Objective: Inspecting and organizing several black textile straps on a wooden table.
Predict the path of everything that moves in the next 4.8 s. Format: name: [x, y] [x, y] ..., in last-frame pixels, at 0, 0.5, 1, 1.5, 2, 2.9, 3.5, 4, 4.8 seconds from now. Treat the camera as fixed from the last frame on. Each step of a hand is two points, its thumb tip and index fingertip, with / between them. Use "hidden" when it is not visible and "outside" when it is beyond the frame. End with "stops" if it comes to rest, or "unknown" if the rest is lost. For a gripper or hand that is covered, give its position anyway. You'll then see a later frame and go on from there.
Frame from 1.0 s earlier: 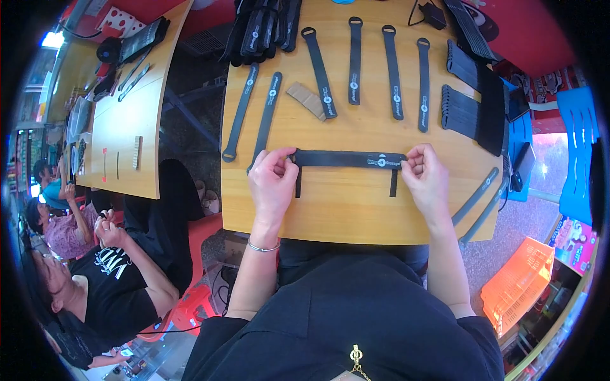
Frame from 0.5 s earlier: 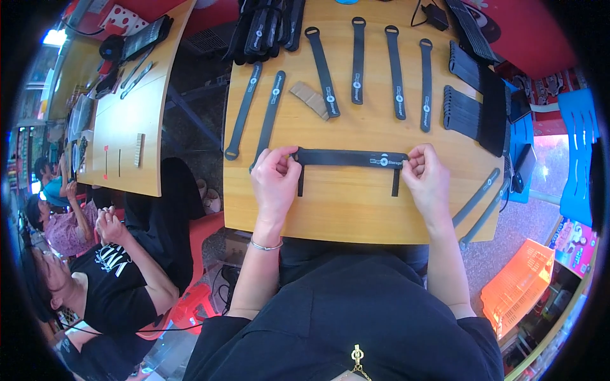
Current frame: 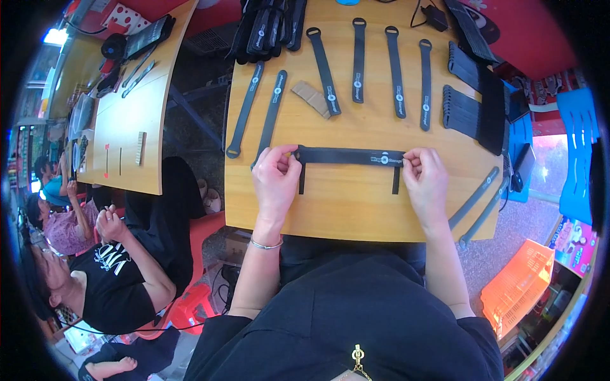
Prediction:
black textile strap with white logo: [476, 197] [476, 197] [476, 197] [476, 197] [476, 197] [476, 197] [471, 197] [439, 204] [367, 191]
left hand: [294, 156]/[296, 147] [295, 155]/[295, 146] [312, 170]/[310, 145] [329, 185]/[324, 149] [334, 190]/[322, 151] [343, 195]/[343, 154] [437, 241]/[456, 233] [409, 231]/[413, 226] [307, 185]/[307, 176]
right hand: [411, 160]/[414, 156] [343, 172]/[333, 150] [339, 183]/[332, 152] [341, 203]/[345, 155] [389, 194]/[403, 150] [383, 200]/[401, 156] [496, 170]/[502, 159] [473, 182]/[477, 176] [431, 191]/[431, 182]

